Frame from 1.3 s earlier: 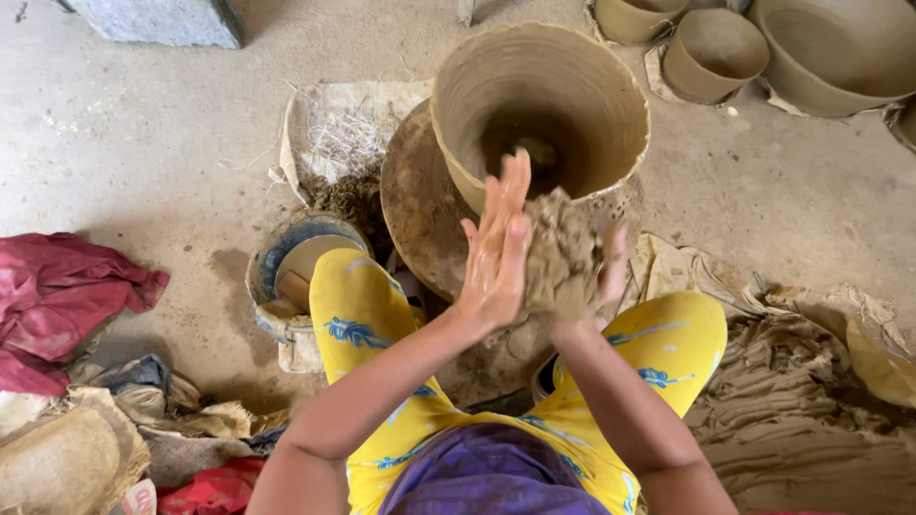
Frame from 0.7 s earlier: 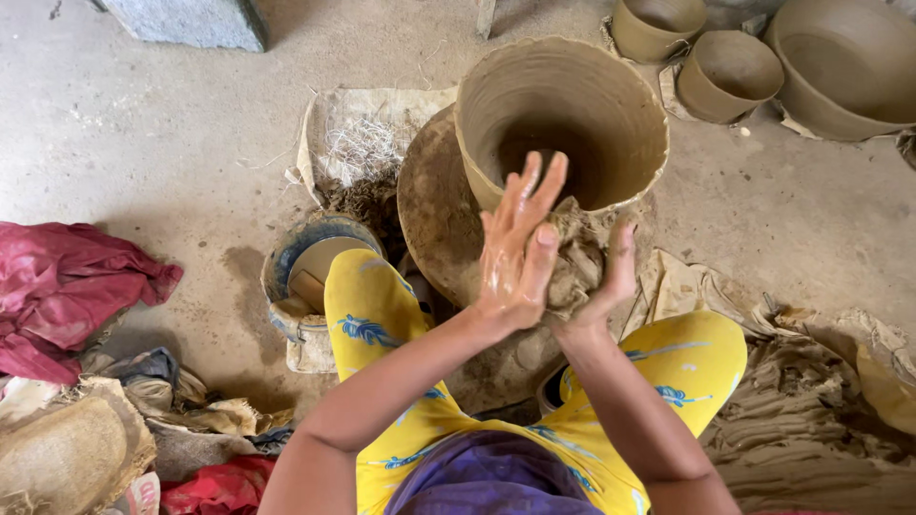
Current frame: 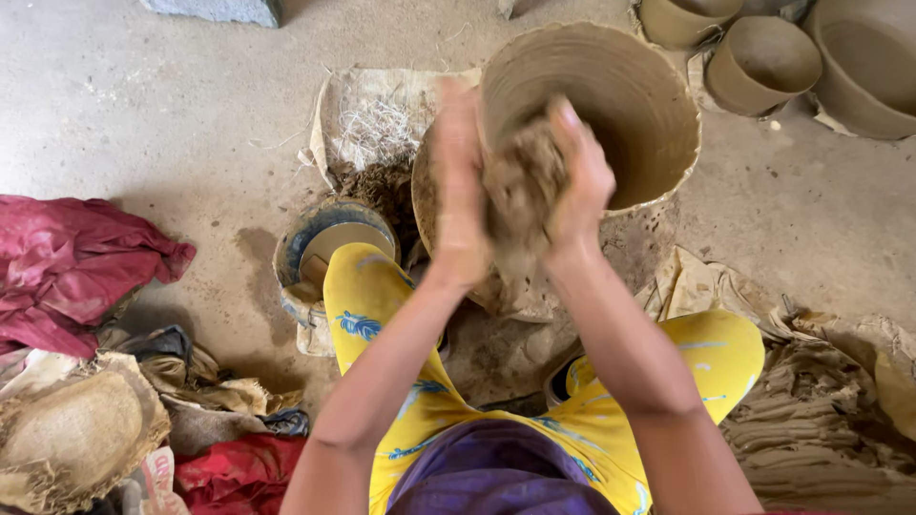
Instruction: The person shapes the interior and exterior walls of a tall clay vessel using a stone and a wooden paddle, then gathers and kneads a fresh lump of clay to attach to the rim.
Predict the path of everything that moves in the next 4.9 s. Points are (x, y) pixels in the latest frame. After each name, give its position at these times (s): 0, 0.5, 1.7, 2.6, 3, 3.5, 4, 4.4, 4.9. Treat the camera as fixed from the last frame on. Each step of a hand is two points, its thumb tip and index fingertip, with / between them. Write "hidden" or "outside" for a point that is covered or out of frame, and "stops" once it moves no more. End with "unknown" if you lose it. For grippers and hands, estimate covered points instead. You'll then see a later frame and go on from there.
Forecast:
lump of wet clay: (521, 193) (451, 233) (585, 251) (563, 122) (658, 110) (752, 98) (766, 236) (765, 201) (764, 167)
tall clay vessel: (594, 122) (594, 122) (594, 122) (594, 122) (594, 122) (594, 122) (594, 122) (612, 123) (621, 120)
round pottery wheel: (537, 222) (537, 222) (537, 222) (537, 222) (537, 222) (537, 222) (537, 222) (566, 230) (576, 232)
left hand: (447, 180)/(447, 114) (359, 175)/(421, 137) (517, 199)/(522, 115) (471, 122)/(479, 7) (589, 84)/outside (571, 199)/(530, 137) (508, 215)/(541, 181) (495, 222)/(510, 172) (503, 201)/(505, 181)
right hand: (580, 124)/(555, 122) (561, 355)/(545, 352) (683, 195)/(618, 144) (608, 193)/(673, 128) (598, 84)/(718, 54) (911, 62)/outside outside outside outside

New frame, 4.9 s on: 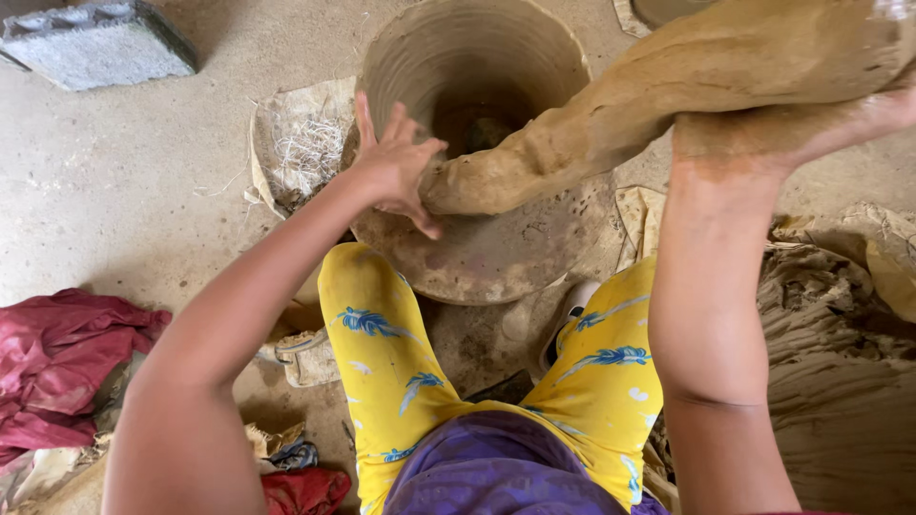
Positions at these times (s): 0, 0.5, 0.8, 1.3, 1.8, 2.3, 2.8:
lump of wet clay: (651, 93) (627, 110) (607, 114) (571, 138) (546, 170) (527, 161) (517, 159)
left hand: (426, 194)/(425, 173) (448, 224)/(449, 163) (429, 205)/(433, 162) (427, 240)/(444, 153) (424, 213)/(434, 149) (432, 221)/(444, 144) (431, 205)/(439, 159)
right hand: outside (846, 74)/(778, 23) (810, 73)/(736, 29) (744, 88)/(678, 62) (683, 139)/(636, 110) (648, 121)/(602, 104) (620, 116)/(576, 101)

